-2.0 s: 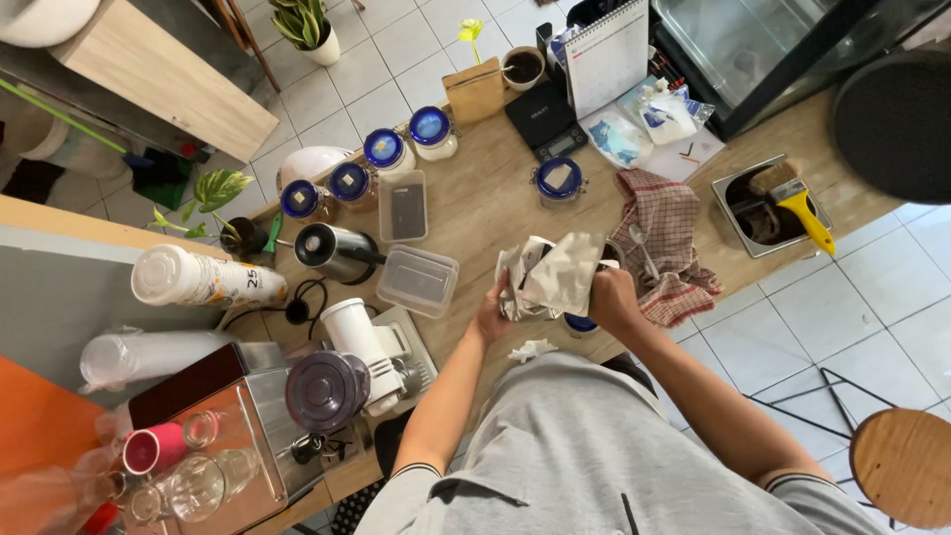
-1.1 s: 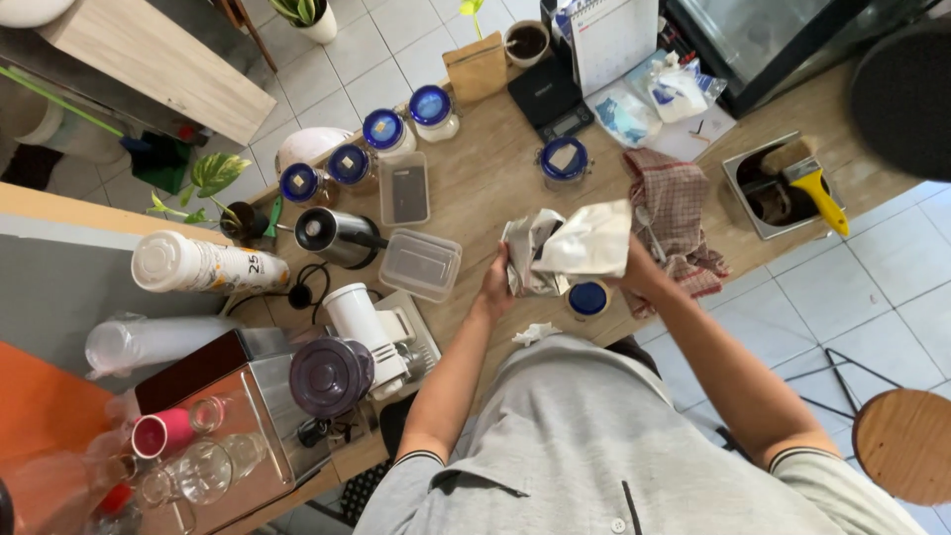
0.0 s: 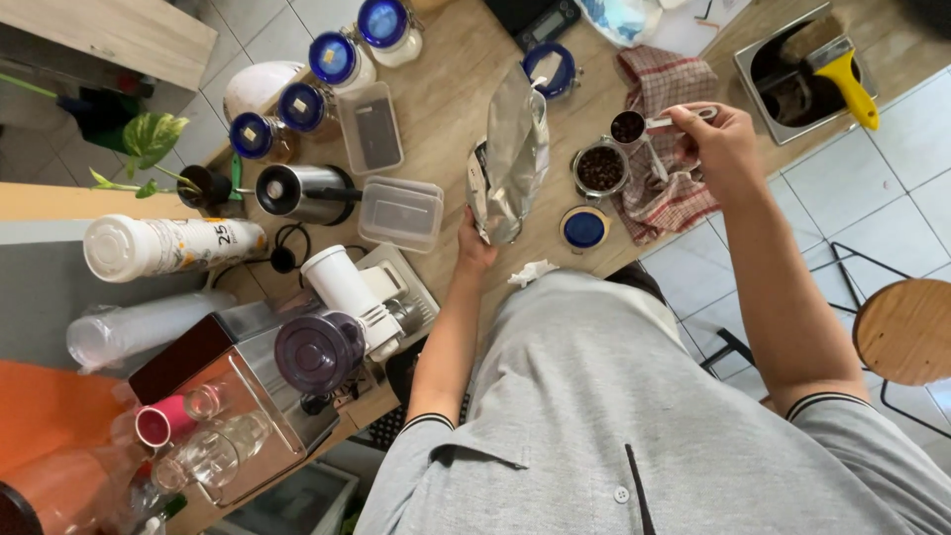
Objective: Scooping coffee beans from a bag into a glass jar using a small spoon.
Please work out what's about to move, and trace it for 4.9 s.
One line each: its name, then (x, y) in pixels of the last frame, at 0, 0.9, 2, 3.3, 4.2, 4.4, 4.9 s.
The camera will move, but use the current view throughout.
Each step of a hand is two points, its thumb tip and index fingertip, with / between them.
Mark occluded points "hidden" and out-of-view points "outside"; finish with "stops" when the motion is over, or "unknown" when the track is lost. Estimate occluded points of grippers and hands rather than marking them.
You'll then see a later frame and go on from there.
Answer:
silver foil coffee bag: (510, 160) (511, 188) (499, 164) stops
small measuring scoop: (642, 125) (616, 165) hidden (492, 136) hidden hidden hidden
open glass jar of coffee beans: (600, 168) (600, 168) (583, 185) stops
left hand: (466, 206)/(483, 196) (479, 227)/(479, 227) (524, 227)/(500, 217) (510, 198)/(466, 176) (502, 200)/(470, 166) (502, 195)/(469, 167) (499, 189)/(475, 175)
right hand: (679, 113)/(671, 114) (639, 177)/(627, 173) (577, 212)/(603, 156) (505, 135)/(495, 138) (524, 155)/(531, 151) (535, 178)/(541, 171) (522, 181)/(532, 182)

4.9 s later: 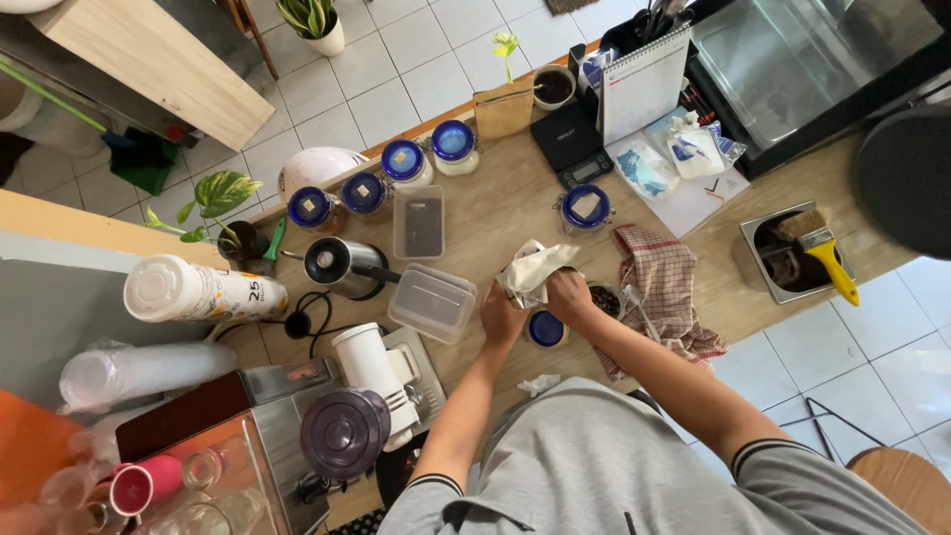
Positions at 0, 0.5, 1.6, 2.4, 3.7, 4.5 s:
silver foil coffee bag: (535, 273) (542, 273) (577, 296) stops
small measuring scoop: hidden hidden (641, 307) (620, 330) (626, 296) hidden
open glass jar of coffee beans: (600, 303) (600, 303) (600, 303) (604, 325) (574, 331) (568, 330)
loose blue jar lid with tan rim: (545, 327) (545, 327) (555, 328) hidden hidden (526, 365)
left hand: (530, 298)/(509, 280) (526, 297)/(505, 273) (585, 362)/(586, 336) (615, 351)/(598, 301) (588, 362)/(563, 308) (555, 316)/(507, 272)
right hand: (548, 293)/(557, 296) (572, 277)/(569, 277) (666, 302)/(663, 300) (629, 341)/(626, 340) (646, 311)/(640, 305) (545, 269)/(553, 272)

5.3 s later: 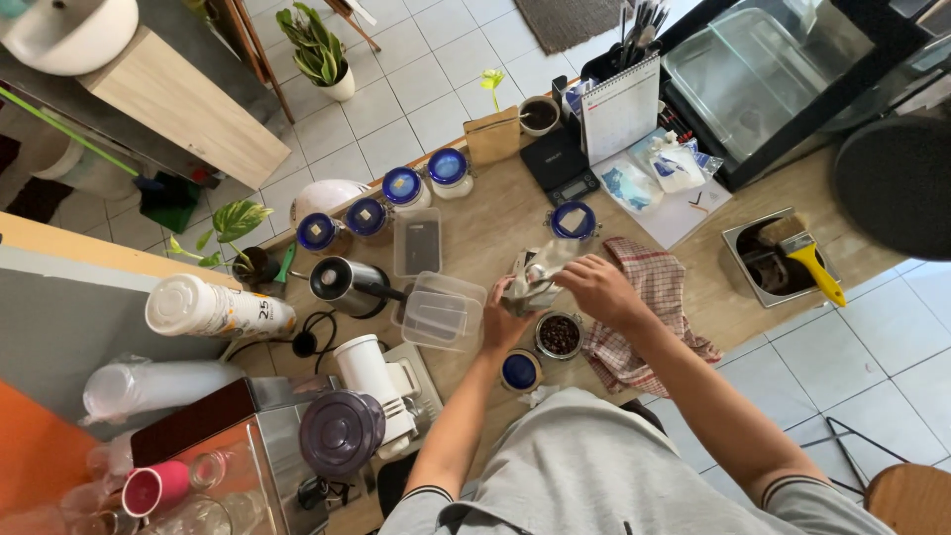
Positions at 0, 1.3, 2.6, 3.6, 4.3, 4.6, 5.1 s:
silver foil coffee bag: (535, 279) (534, 267) (520, 266) (533, 262) (556, 273) stops
small measuring scoop: (548, 278) (556, 260) hidden (578, 252) (591, 343) (587, 348) (629, 347)
open glass jar of coffee beans: (559, 334) (559, 334) (559, 334) (559, 334) (569, 337) (574, 338) (592, 323)
left hand: (549, 308)/(518, 276) (545, 299)/(514, 275) (543, 289)/(509, 260) (526, 309)/(498, 288) (586, 365)/(550, 312) (596, 369)/(564, 313) (616, 351)/(586, 301)
right hand: (561, 277)/(554, 281) (552, 272)/(554, 272) (538, 287)/(548, 276) (610, 236)/(605, 238) (608, 349)/(603, 341) (606, 367)/(592, 358) (653, 377)/(639, 364)

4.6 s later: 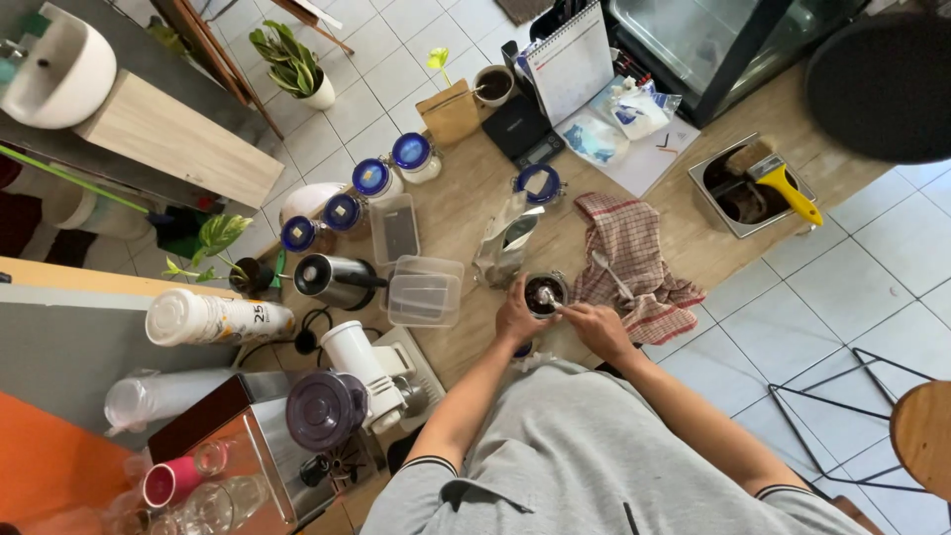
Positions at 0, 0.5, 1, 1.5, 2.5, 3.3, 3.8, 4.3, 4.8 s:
silver foil coffee bag: (507, 241) (507, 241) (507, 241) (507, 241) (507, 241) (507, 241) (507, 241) (509, 225) (510, 202)
small measuring scoop: (550, 300) (578, 289) (623, 252) (643, 216) (643, 182) (619, 210) hidden hidden hidden
open glass jar of coffee beans: (542, 294) (556, 275) (604, 255) (638, 212) (641, 177) (591, 230) (565, 255) (557, 263) (557, 263)
left hand: (561, 319)/(527, 271) (575, 298)/(540, 255) (606, 283)/(584, 234) (645, 242)/(612, 197) (652, 211)/(603, 174) (602, 257)/(558, 232) (578, 280)/(540, 250) (540, 270)/(514, 252) (492, 272)/(510, 264)
right hand: (570, 316)/(557, 309) (605, 315)/(589, 303) (643, 271)/(638, 266) (659, 223)/(653, 222) (661, 175)/(654, 178) (646, 214)/(634, 212) (589, 217)/(585, 218) (517, 234)/(520, 219) (504, 196)/(501, 203)

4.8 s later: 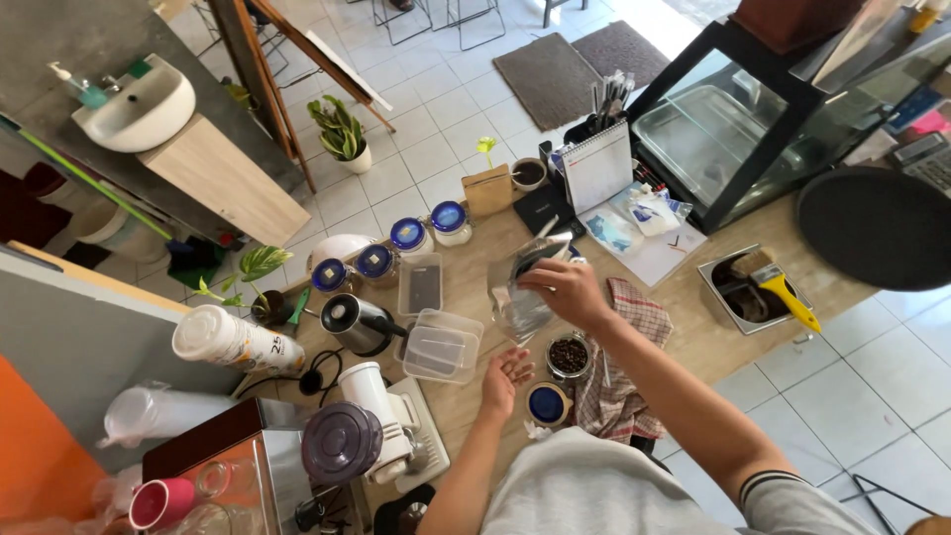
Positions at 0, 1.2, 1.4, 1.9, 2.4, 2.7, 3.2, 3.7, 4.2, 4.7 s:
silver foil coffee bag: (528, 287) (565, 380) (570, 383) (556, 379) (549, 373) (547, 371) (561, 364) (561, 335) (544, 343) (523, 351)
small measuring scoop: hidden hidden (664, 368) (620, 364) hidden hidden hidden hidden (618, 302) (597, 326)
left hand: (494, 354)/(514, 349) (538, 372)/(578, 384) (525, 374)/(564, 382) (510, 373)/(547, 376) (498, 351)/(527, 356) (501, 348)/(530, 352) (499, 345)/(535, 355) (486, 327)/(523, 344) (471, 356)/(501, 357) (483, 368)/(514, 372)
right hand: (523, 280)/(520, 286) (689, 409)/(659, 401) (784, 379)/(737, 403) (613, 370)/(615, 366) (594, 387)/(599, 395) (571, 381)/(572, 389) (579, 344)/(575, 348) (609, 320)/(603, 319) (660, 282)/(654, 281) (614, 335)/(603, 330)

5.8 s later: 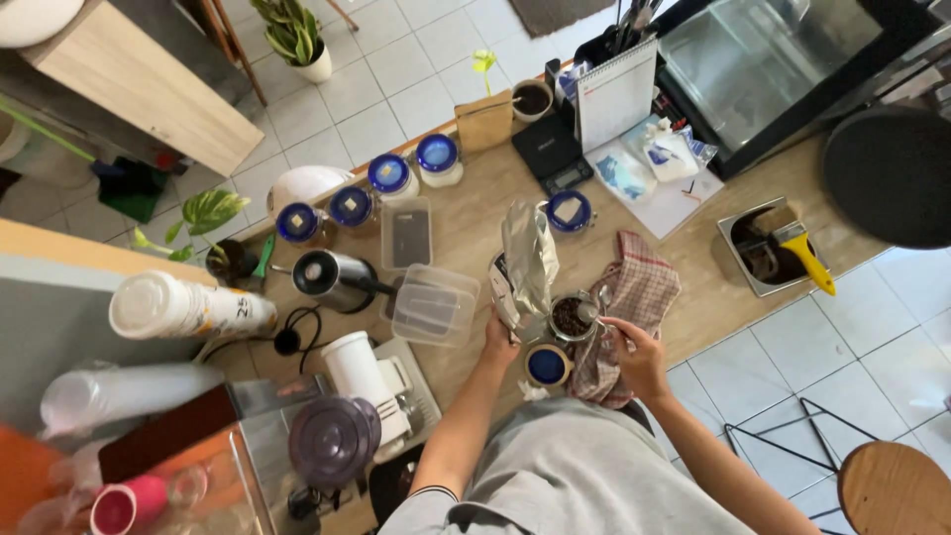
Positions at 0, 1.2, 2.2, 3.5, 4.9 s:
silver foil coffee bag: (525, 270) (538, 301) stops
loose blue jar lid with tan rim: (547, 366) (547, 366) (539, 365) (583, 367) (572, 361)
red checkered cloth: (626, 315) (626, 315) (626, 315) (633, 304) (648, 329)
metal spoon: (602, 302) hidden (615, 320) (677, 306) (646, 264)
left hand: (491, 302)/(513, 296) (538, 354)/(506, 339) (564, 387)/(531, 352) (621, 366)/(575, 345) (631, 338)/(621, 328)
right hand: (612, 332)/(600, 319) (592, 320)/(599, 306) (619, 345)/(629, 337) (636, 314)/(629, 301) (660, 288)/(655, 284)

